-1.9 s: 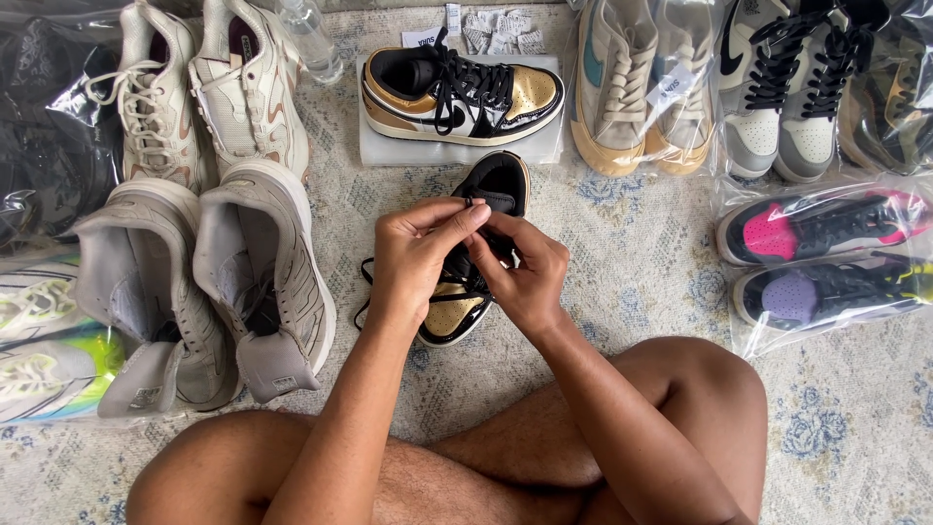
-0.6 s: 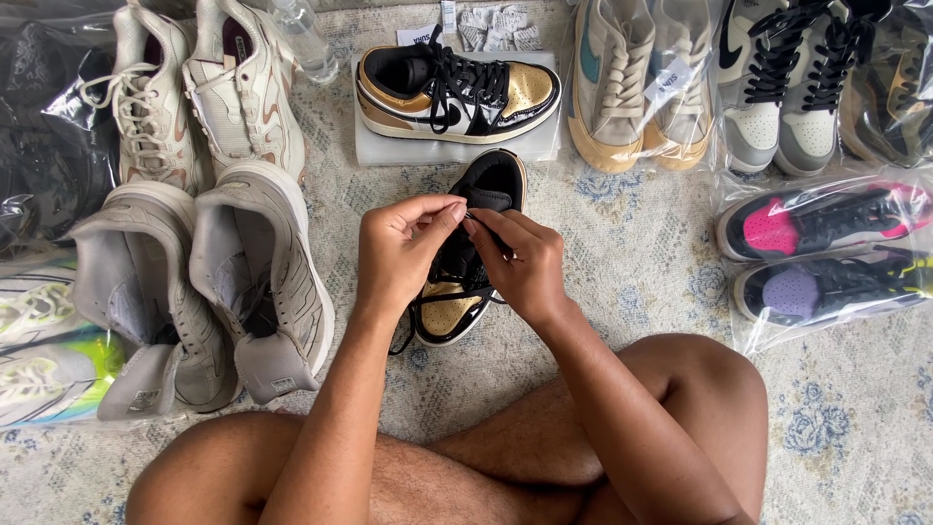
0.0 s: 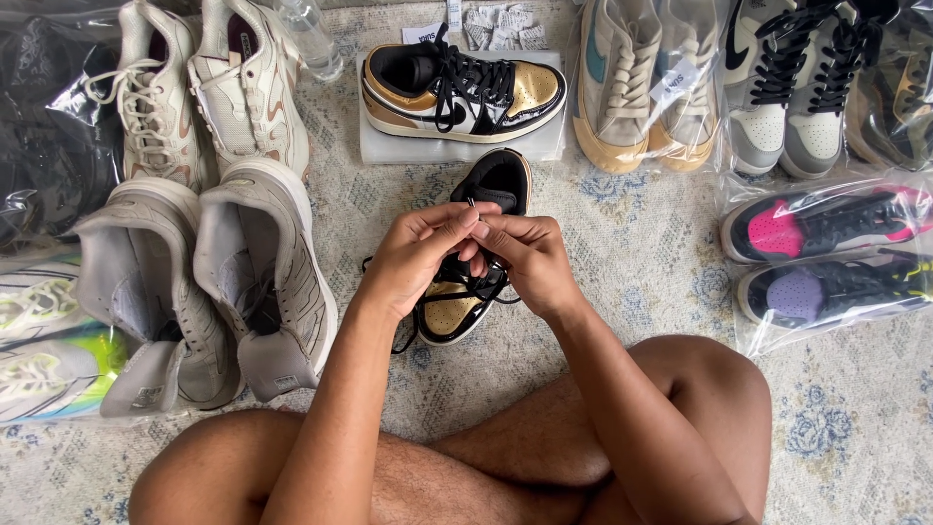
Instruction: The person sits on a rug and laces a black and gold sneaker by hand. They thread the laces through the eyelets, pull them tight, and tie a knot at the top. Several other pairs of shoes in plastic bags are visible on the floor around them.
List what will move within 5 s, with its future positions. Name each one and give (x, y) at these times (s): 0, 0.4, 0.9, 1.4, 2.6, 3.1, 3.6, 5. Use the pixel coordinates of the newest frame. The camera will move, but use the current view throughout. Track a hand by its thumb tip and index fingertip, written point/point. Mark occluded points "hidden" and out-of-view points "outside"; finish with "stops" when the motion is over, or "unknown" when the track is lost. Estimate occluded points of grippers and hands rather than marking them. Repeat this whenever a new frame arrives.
black shoelace: (474, 225) (470, 221) (469, 224) (470, 228) (463, 213) (476, 225) (491, 208) (450, 239)
left hand: (475, 213)/(492, 208) (463, 204)/(472, 194) (467, 203)/(475, 194) (472, 211)/(485, 207) (427, 171)/(429, 146) (491, 283)/(443, 246) (487, 290)/(444, 250) (461, 216)/(462, 220)
right hand: (478, 224)/(465, 230) (467, 230)/(483, 216) (474, 226)/(481, 218) (469, 232)/(467, 236) (469, 241)/(460, 248) (482, 211)/(473, 218) (504, 179)/(493, 180) (455, 245)/(452, 253)

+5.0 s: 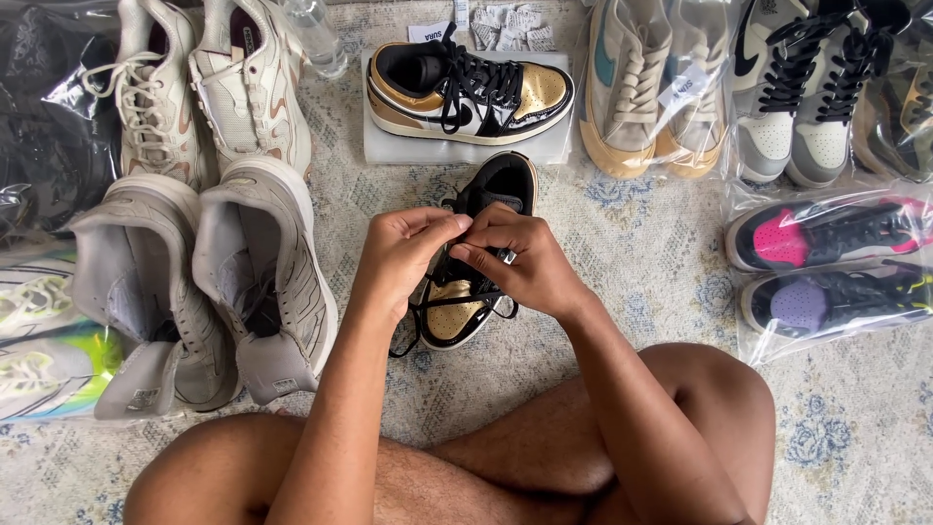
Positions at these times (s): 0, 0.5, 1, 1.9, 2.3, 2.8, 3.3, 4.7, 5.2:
black shoelace: (456, 244) (446, 228) (437, 231) (464, 236) (467, 232) (488, 215) (504, 205) (515, 200) (497, 203)
left hand: (469, 220)/(469, 224) (426, 188)/(435, 189) (412, 180)/(421, 182) (481, 291)/(453, 241) (497, 281)/(459, 241) (490, 282)/(454, 247) (487, 295)/(453, 254) (462, 285)/(434, 245) (510, 263)/(450, 221)
right hand: (461, 250)/(458, 258) (457, 249)/(457, 261) (454, 269)/(457, 272) (465, 234)/(469, 243) (468, 227)/(472, 238) (495, 204)/(495, 221) (516, 190)/(515, 208) (523, 183)/(520, 195) (497, 189)/(495, 202)

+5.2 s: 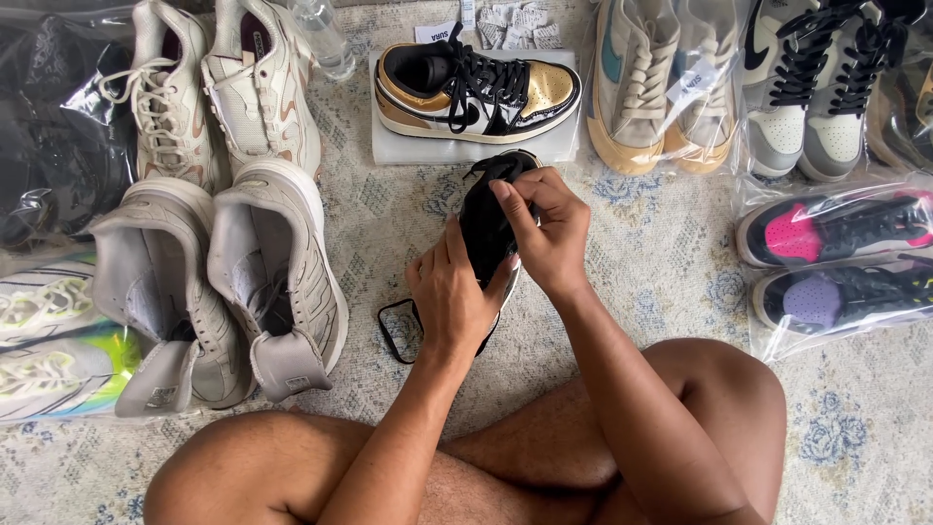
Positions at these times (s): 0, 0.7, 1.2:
black shoelace: (499, 201) (521, 186) (530, 189)
left hand: (514, 261)/(454, 219) (509, 278)/(462, 238) (507, 255)/(470, 215)
right hand: (498, 187)/(497, 200) (531, 154)/(527, 174) (549, 155)/(544, 169)

